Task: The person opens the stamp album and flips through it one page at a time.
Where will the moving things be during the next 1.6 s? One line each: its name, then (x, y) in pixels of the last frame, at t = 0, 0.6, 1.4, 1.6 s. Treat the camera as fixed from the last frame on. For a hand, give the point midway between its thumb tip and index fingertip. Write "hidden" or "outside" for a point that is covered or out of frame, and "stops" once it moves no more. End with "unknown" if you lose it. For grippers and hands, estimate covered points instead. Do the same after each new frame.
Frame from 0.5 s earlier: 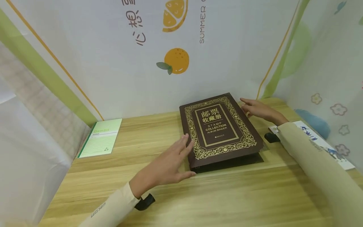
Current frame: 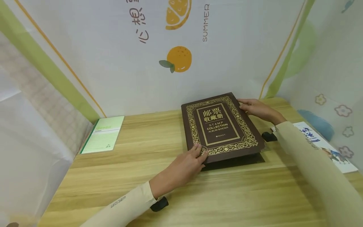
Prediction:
brown stamp album binder: (221, 129) (217, 126) (202, 133) (192, 136)
left hand: (208, 160) (202, 157) (206, 88) (191, 86)
right hand: (239, 101) (232, 85) (204, 75) (208, 90)

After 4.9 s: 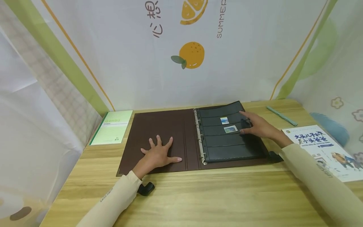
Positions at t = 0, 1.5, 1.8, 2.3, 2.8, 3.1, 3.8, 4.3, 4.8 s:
black page with two light blue stamps: (229, 132) (198, 116) (188, 122) (181, 125) (173, 131) (174, 138) stops
black page with blue and green stamps: hidden (225, 137) (225, 137) (225, 137) (225, 137) (225, 137) (234, 135) (234, 133) (233, 129)
right hand: (241, 120) (199, 83) (180, 90) (175, 96) (224, 114) (240, 124) (239, 125) (247, 112) (246, 103)

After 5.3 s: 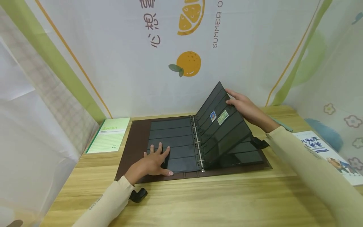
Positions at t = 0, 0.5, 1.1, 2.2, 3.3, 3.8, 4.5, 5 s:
black page with blue and green stamps: (221, 125) (209, 125) (191, 127) (187, 129) (177, 134) (171, 140) (171, 144) (173, 145)
right hand: (226, 93) (201, 89) (178, 95) (209, 98) unknown

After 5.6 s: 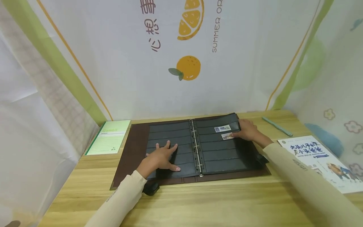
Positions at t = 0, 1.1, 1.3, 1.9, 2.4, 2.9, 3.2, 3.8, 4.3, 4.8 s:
black page with two wide stamps: (226, 143) (220, 129) (215, 127) (204, 125) (200, 126) (192, 125) (188, 125) (176, 133) (171, 142) (172, 146)
left hand: (178, 158) (179, 156) (179, 156) (179, 156) (180, 155) (193, 109) (190, 115) (162, 118) (144, 141) (147, 155)
right hand: (234, 130) (225, 96) (216, 92) (200, 87) (194, 88) (186, 88) (187, 87) (227, 133) stops

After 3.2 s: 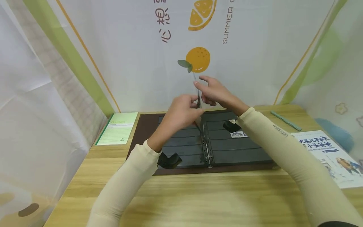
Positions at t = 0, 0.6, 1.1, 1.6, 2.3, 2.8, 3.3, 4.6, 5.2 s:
black page with two wide stamps: (200, 118) (187, 125) (180, 135) (180, 139) stops
left hand: (202, 108) (172, 111) (154, 134) (156, 147) (183, 148) stops
right hand: (197, 80) (236, 127) (237, 129) (238, 128) (243, 134) (243, 134) (244, 129) (250, 121) (249, 110)

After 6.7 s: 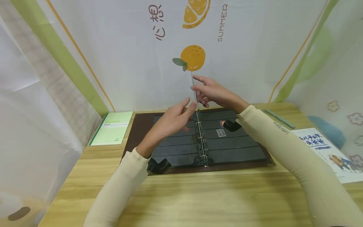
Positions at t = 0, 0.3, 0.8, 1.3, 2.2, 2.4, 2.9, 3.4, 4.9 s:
black page with cream and blue-white stamps: (198, 119) (196, 117) (184, 125) (174, 137) (176, 140) stops
black page with orange and gray stamps: (231, 137) (231, 137) (231, 137) (231, 137) (231, 137) (231, 137) (231, 136) (231, 134) (207, 117)
left hand: (195, 103) (193, 103) (168, 109) (151, 134) (159, 140) (169, 139) (178, 148) (189, 149) (190, 151)
right hand: (191, 80) (196, 82) (233, 128) (235, 130) (239, 121) (242, 122) (239, 124) (242, 117) (203, 82)

